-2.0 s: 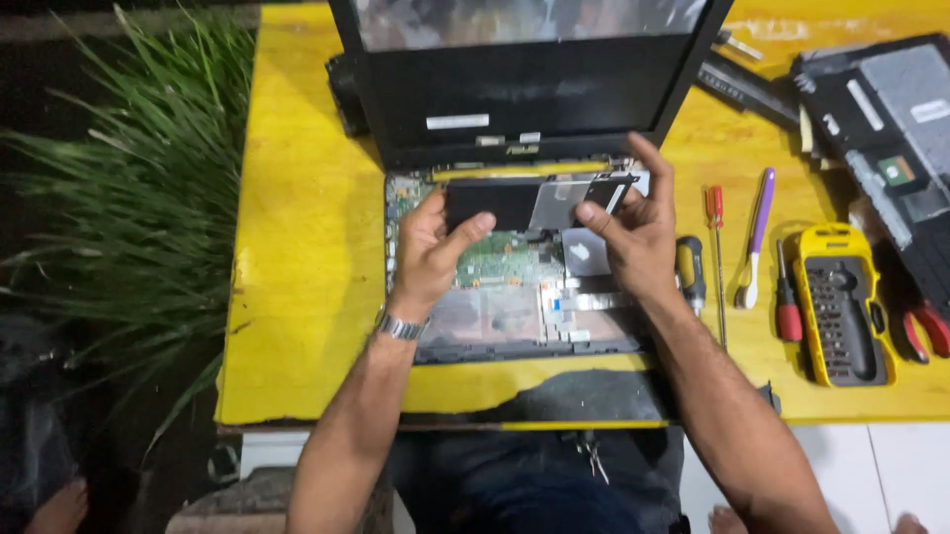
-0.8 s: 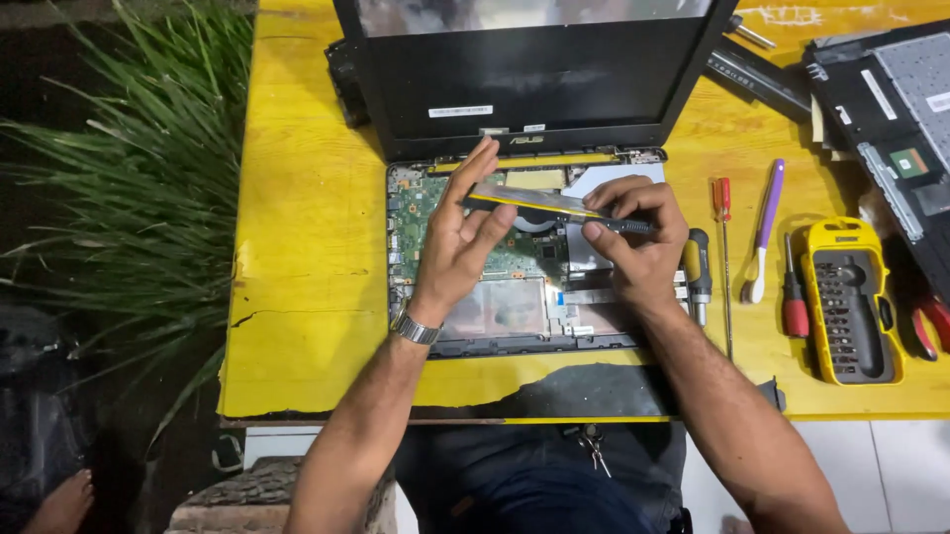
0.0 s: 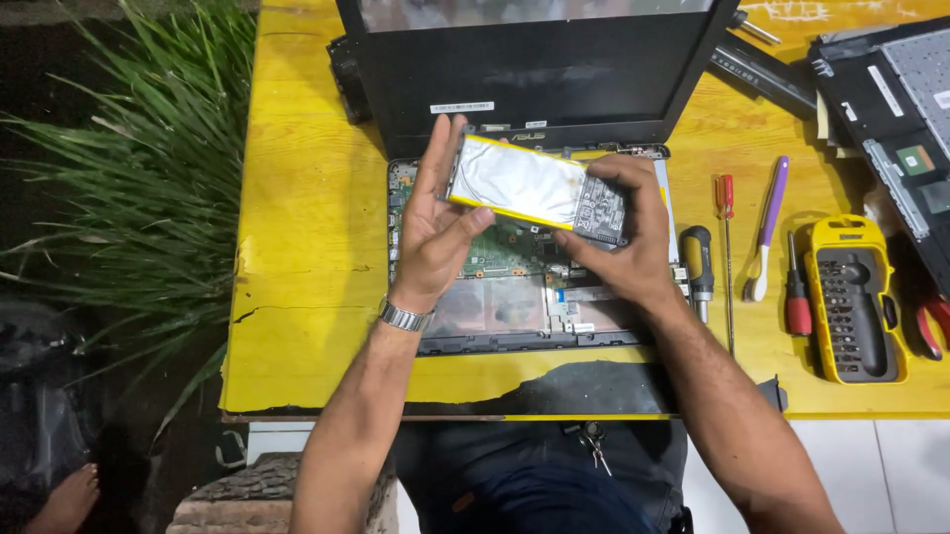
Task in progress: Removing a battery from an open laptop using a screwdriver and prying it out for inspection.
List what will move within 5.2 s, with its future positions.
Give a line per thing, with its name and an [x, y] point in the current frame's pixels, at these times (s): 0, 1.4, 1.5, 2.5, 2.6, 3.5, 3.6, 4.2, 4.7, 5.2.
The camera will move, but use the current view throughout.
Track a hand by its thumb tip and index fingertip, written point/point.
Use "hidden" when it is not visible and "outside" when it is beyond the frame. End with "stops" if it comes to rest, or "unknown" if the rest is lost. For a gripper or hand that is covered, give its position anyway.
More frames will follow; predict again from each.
silver and black laptop battery with yellow edges: [536, 188] [532, 187] [536, 190] [530, 214] [527, 214] [522, 193] [511, 199] [516, 206] [526, 212] [525, 203]
purple and white toothbrush: [767, 228] [767, 228] [767, 228] [767, 228] [767, 228] [767, 228] [767, 228] [767, 228] [785, 224] [810, 240]
left hand: [484, 214]/[443, 124] [484, 209]/[449, 131] [490, 214]/[457, 138] [510, 211]/[483, 159] [500, 205]/[485, 166] [476, 188]/[489, 168] [516, 217]/[516, 176] [520, 224]/[520, 180] [525, 231]/[525, 180] [524, 229]/[520, 189]
right hand: [558, 230]/[600, 167] [552, 236]/[596, 158] [552, 232]/[595, 158] [588, 190]/[581, 199] [589, 192]/[580, 201] [606, 186]/[597, 163] [596, 184]/[586, 162] [760, 230]/[764, 229] [776, 284]/[758, 263] [800, 233]/[799, 240]

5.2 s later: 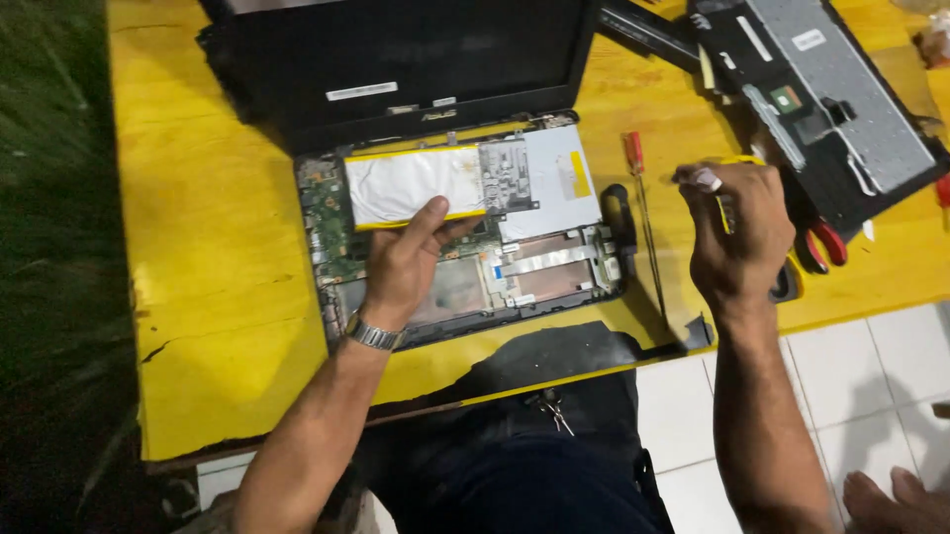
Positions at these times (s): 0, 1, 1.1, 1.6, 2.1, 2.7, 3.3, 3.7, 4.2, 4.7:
silver and black laptop battery with yellow edges: [438, 182] [395, 178] [387, 178] [389, 190] [365, 197] stops
purple and white toothbrush: [702, 179] [499, 245] [499, 251] [496, 300] [490, 295] [493, 298] [503, 308] [497, 304] [488, 305] [495, 288]
left hand: [441, 209]/[431, 169] [401, 187]/[381, 143] [392, 186]/[368, 144] [397, 214]/[389, 195] [362, 185]/[378, 171] [350, 161]/[380, 161] [359, 176]/[380, 162] [359, 185]/[340, 171] [364, 178]/[372, 176] [358, 150]/[387, 154]
right hand: [694, 175]/[694, 182] [500, 238]/[502, 236] [501, 248]/[505, 246] [496, 252]/[490, 251] [476, 248]/[471, 247] [470, 254]/[469, 256] [482, 252]/[477, 256] [481, 250]/[476, 254] [469, 255]/[464, 259] [476, 252]/[471, 254]

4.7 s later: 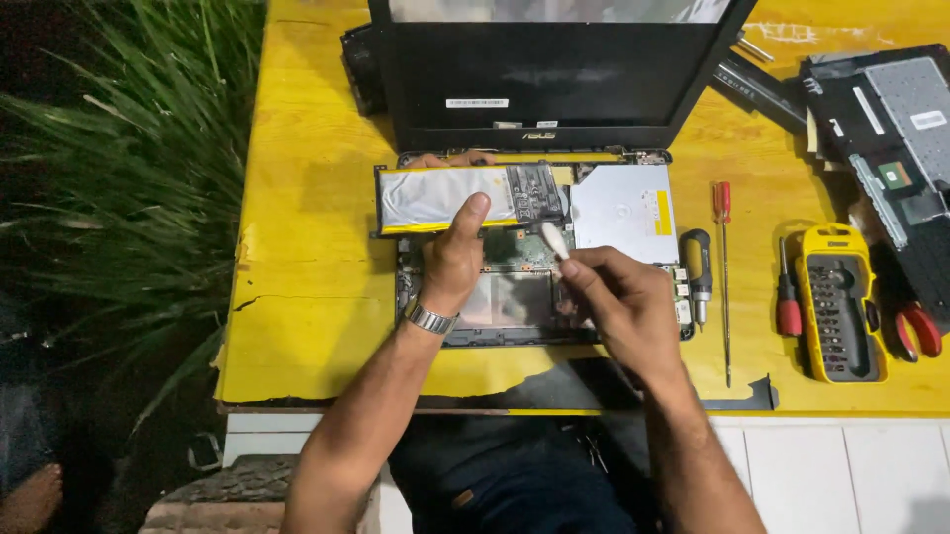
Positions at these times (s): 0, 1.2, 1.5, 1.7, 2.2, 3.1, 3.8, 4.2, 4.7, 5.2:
silver and black laptop battery with yellow edges: [469, 197] [500, 203] [478, 193] [485, 198] [484, 204] [472, 202] [492, 210] [507, 229] [521, 238] [525, 243]
purple and white toothbrush: [583, 301] [580, 263] [639, 260] [621, 286] [640, 269] [612, 271] [587, 269] [574, 236] [568, 210] [580, 202]
left hand: [486, 152]/[498, 161] [462, 245]/[492, 177] [408, 217]/[469, 157] [405, 214]/[484, 162] [391, 199]/[491, 167] [439, 175]/[474, 146] [476, 191]/[481, 171] [521, 214]/[524, 211] [541, 215]/[534, 234] [547, 227]/[536, 248]
right hand: [566, 265]/[559, 266] [548, 260]/[545, 252] [632, 258]/[634, 254] [596, 286]/[596, 280] [608, 274]/[604, 274] [601, 263]/[599, 265] [584, 259]/[577, 236] [574, 225]/[566, 206] [572, 201]/[567, 176] [585, 196]/[576, 176]

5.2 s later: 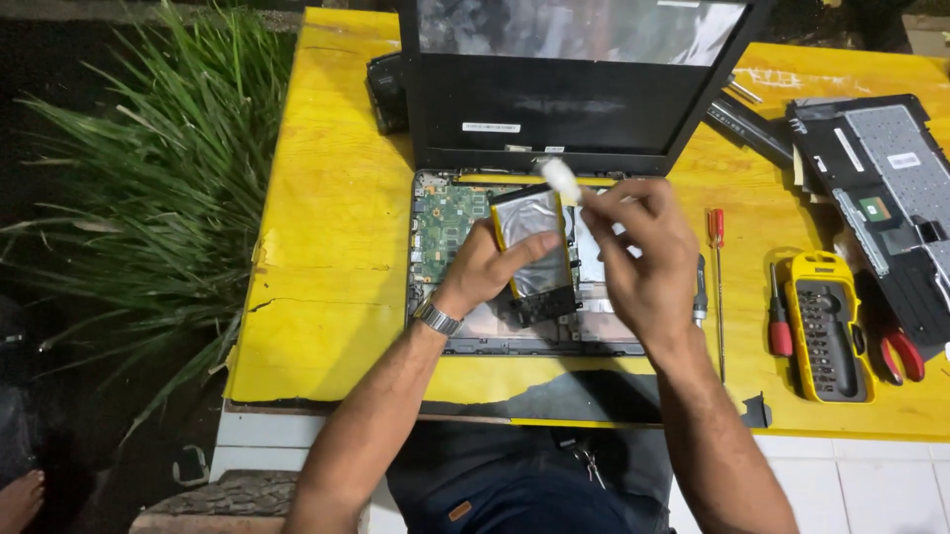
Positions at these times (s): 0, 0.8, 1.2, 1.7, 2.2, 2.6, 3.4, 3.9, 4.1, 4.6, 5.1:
silver and black laptop battery with yellow edges: [534, 254] [532, 253] [520, 236] [518, 206] [526, 197] [523, 195] [488, 197] [486, 197] [486, 198] [528, 174] [529, 180]
purple and white toothbrush: [591, 212] [565, 213] [673, 199] [708, 242] [698, 247] [703, 266] stops
left hand: [556, 239]/[545, 259] [545, 244]/[532, 259] [537, 217]/[514, 242] [513, 213]/[515, 198] [526, 201]/[515, 162] [528, 209]/[513, 153] [487, 200]/[485, 142] [488, 201]/[488, 151] [492, 200]/[491, 152] [518, 206]/[496, 169] [519, 206]/[518, 190]
right hand: [592, 211]/[585, 193] [576, 223]/[559, 220] [668, 204]/[661, 188] [707, 245]/[709, 233] [695, 235]/[699, 227] [574, 218]/[578, 219] [618, 289]/[596, 200] [548, 301]/[546, 215] [526, 297]/[533, 221] [584, 210]/[575, 199] [583, 230]/[595, 185]

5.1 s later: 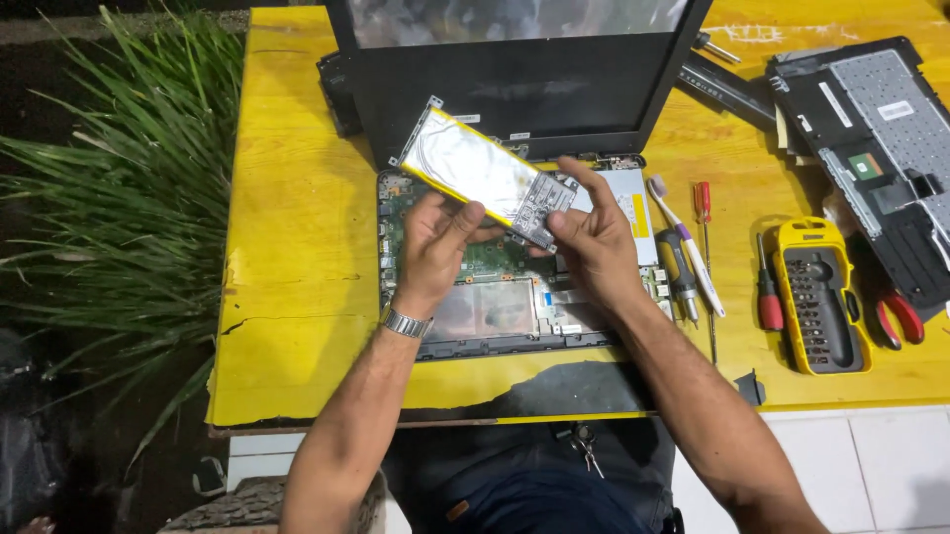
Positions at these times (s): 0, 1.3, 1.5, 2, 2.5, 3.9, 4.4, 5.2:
silver and black laptop battery with yellow edges: [488, 174] [503, 178] [503, 180] [507, 185] [506, 185] [562, 191] [555, 204] [544, 228]
left hand: [477, 203]/[478, 186] [497, 217]/[493, 185] [499, 215]/[492, 181] [505, 224]/[503, 195] [506, 226]/[501, 186] [537, 236]/[519, 228] [540, 227]/[536, 183] [515, 227]/[513, 228]
right hand: [550, 221]/[561, 172] [557, 241]/[600, 154] [581, 241]/[598, 149] [585, 232]/[597, 147] [579, 229]/[595, 143] [566, 208]/[589, 168] [567, 202]/[596, 150] [556, 226]/[567, 182]

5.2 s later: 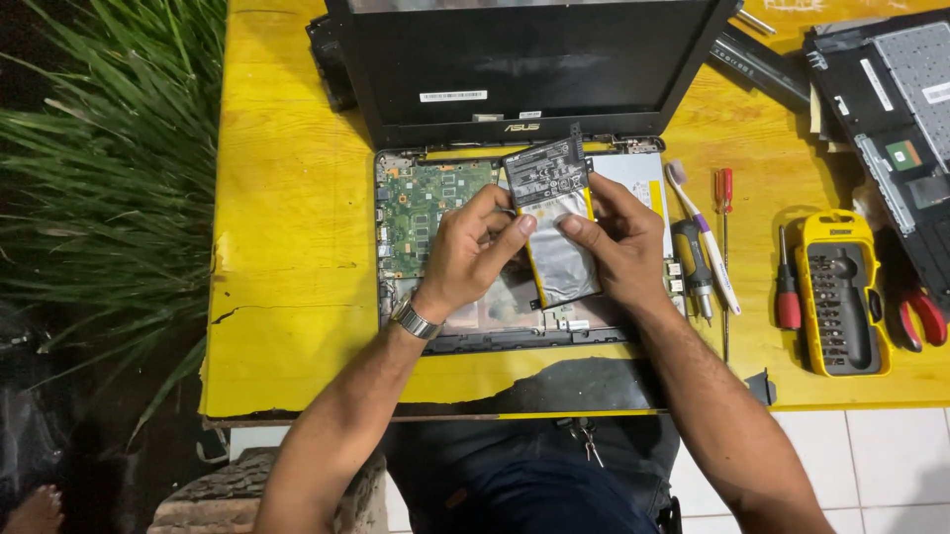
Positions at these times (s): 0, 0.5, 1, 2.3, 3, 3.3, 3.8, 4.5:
silver and black laptop battery with yellow edges: [555, 223] [548, 235] [544, 244] [538, 246] [526, 257] stops
left hand: [524, 223]/[522, 222] [514, 218]/[512, 236] [508, 214]/[503, 242] [498, 212]/[496, 247] [485, 196]/[492, 218] [487, 206]/[497, 217] [487, 211]/[495, 216] [498, 213]/[495, 215]
right hand: [567, 220]/[581, 172] [564, 226]/[561, 191] [566, 233]/[562, 208] [556, 239]/[553, 213] [544, 250]/[542, 224] [548, 248]/[545, 220] stops

